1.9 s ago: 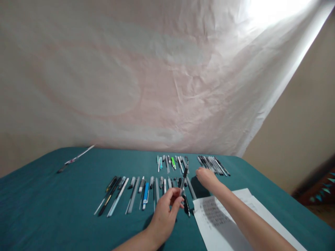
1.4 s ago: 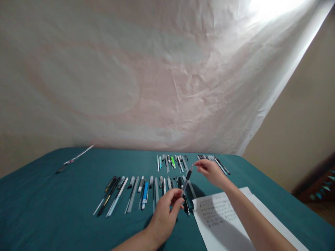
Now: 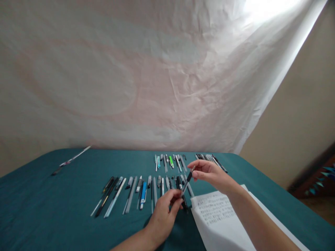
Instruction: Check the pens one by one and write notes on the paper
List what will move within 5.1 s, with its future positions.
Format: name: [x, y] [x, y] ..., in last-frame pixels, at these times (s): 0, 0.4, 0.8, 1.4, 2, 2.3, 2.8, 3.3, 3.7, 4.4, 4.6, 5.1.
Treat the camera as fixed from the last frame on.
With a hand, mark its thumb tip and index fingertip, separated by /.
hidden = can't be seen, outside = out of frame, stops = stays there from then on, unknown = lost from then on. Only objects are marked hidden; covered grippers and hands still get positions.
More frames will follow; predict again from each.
clear pen with black grip: [186, 183] [186, 182] [185, 182] [185, 181] [185, 182] [183, 181] [237, 183] [264, 205] [272, 208] stops
left hand: [181, 199]/[185, 196] [182, 199]/[185, 196] [182, 199]/[185, 196] [181, 199]/[184, 195] [183, 200]/[185, 197] [183, 199]/[184, 196] outside/[215, 233] outside/[218, 241] outside/[220, 242] stops
right hand: [193, 173]/[188, 168] [191, 171]/[190, 172] [191, 169]/[187, 170] [191, 167]/[185, 165] [190, 167]/[185, 170] [194, 171]/[190, 165] [227, 188]/[222, 187] [247, 201]/[246, 202] [253, 205]/[255, 212] stops

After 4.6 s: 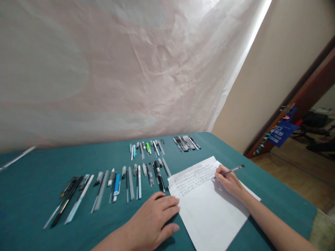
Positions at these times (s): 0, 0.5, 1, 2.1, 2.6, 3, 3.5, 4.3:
clear pen with black grip: [229, 172] [230, 172] [230, 172] [230, 171] [230, 171] [231, 170] [175, 152] [166, 157]
clear pen cap with black clip: [163, 142] [163, 142] [163, 142] [163, 142] [163, 142] [163, 142] [163, 142] [155, 152]
left hand: [179, 230]/[188, 213] [179, 230]/[188, 213] [179, 229]/[187, 213] [178, 230]/[187, 213] [179, 230]/[187, 214] [178, 230]/[187, 214] [168, 214]/[175, 206] [149, 183]/[152, 178]
right hand: [217, 174]/[219, 178] [217, 174]/[219, 178] [217, 174]/[219, 177] [218, 174]/[219, 178] [217, 174]/[219, 178] [216, 171]/[219, 176] [169, 150]/[166, 148] [159, 158]/[156, 152]

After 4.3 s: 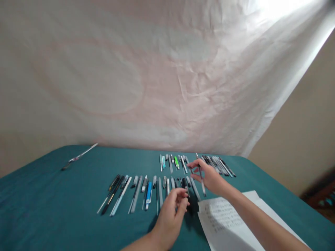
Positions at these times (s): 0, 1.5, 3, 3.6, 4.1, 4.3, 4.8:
clear pen with black grip: hidden [210, 239] hidden [203, 166] stops
clear pen cap with black clip: [190, 167] [182, 197] [172, 177] hidden hidden hidden hidden
left hand: [186, 199]/[188, 194] [179, 189]/[180, 190] [168, 180]/[167, 174] [177, 200]/[183, 191] [177, 200]/[184, 193] [177, 201]/[184, 194] [177, 201]/[184, 196]
right hand: [193, 175]/[191, 167] [190, 211]/[188, 212] [200, 185]/[200, 187] [209, 170]/[210, 171] unknown

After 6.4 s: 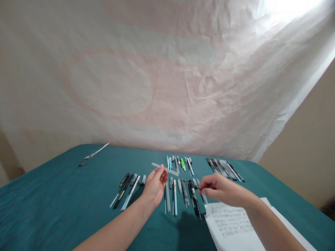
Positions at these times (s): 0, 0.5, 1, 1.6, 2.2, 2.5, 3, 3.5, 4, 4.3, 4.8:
frosted translucent pen: [166, 169] [172, 174] [181, 182] [179, 183] [180, 185] stops
left hand: [163, 167]/[163, 169] [169, 171]/[168, 172] [177, 181]/[177, 180] [177, 182]/[178, 181] [178, 183]/[179, 182] [178, 184]/[179, 183] [178, 184]/[179, 182] [179, 184]/[179, 184] stops
right hand: [205, 194]/[201, 198] [202, 193]/[200, 198] [199, 169]/[198, 176] [194, 164]/[191, 162] [199, 167]/[197, 167] [201, 173]/[198, 171] [202, 193]/[197, 188] [202, 199]/[197, 193] [203, 194]/[200, 196] [202, 193]/[200, 198] [202, 193]/[202, 200]

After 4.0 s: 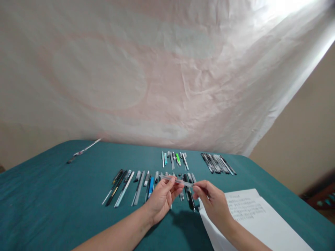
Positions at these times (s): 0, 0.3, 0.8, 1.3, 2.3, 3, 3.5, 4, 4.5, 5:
frosted translucent pen: [177, 181] [177, 181] [177, 180] [178, 180] [181, 180] [201, 206] [279, 209] [287, 217] [285, 213] [284, 215]
left hand: [175, 179]/[174, 179] [176, 178]/[175, 179] [175, 178]/[175, 178] [176, 178]/[176, 178] [177, 179]/[178, 178] [201, 195]/[200, 201] outside/[226, 241] outside/[225, 237] stops
right hand: [197, 188]/[195, 190] [196, 187]/[194, 192] [196, 187]/[196, 194] [196, 186]/[196, 195] [199, 183]/[201, 202] [203, 193]/[193, 183] [254, 200]/[244, 199] [263, 209]/[260, 211] [264, 211]/[267, 218] [264, 210]/[267, 217]

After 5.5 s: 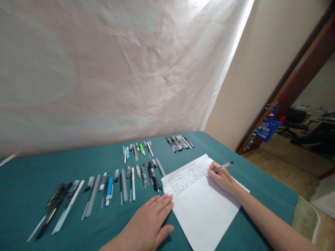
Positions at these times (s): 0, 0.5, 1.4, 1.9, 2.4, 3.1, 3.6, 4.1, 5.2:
frosted translucent pen: [220, 168] [221, 168] [193, 155] [151, 146] [156, 155] [154, 201] [155, 200] [154, 207] [151, 197]
frosted pen cap: hidden hidden hidden [148, 144] [144, 152] [130, 179] [134, 183] [138, 187] [132, 181]
left hand: [172, 230]/[179, 205] [172, 229]/[179, 206] [164, 217]/[169, 205] [149, 195]/[156, 194] [143, 185]/[148, 185] [130, 176]/[131, 172] [132, 177]/[133, 176] [135, 182]/[136, 179] [132, 178]/[131, 175]
right hand: [209, 170]/[212, 174] [210, 170]/[212, 174] [183, 155]/[179, 155] [150, 147]/[147, 143] [149, 158]/[146, 152] [144, 200]/[135, 187] [145, 194]/[139, 196] [144, 197]/[139, 199] [142, 194]/[137, 192]

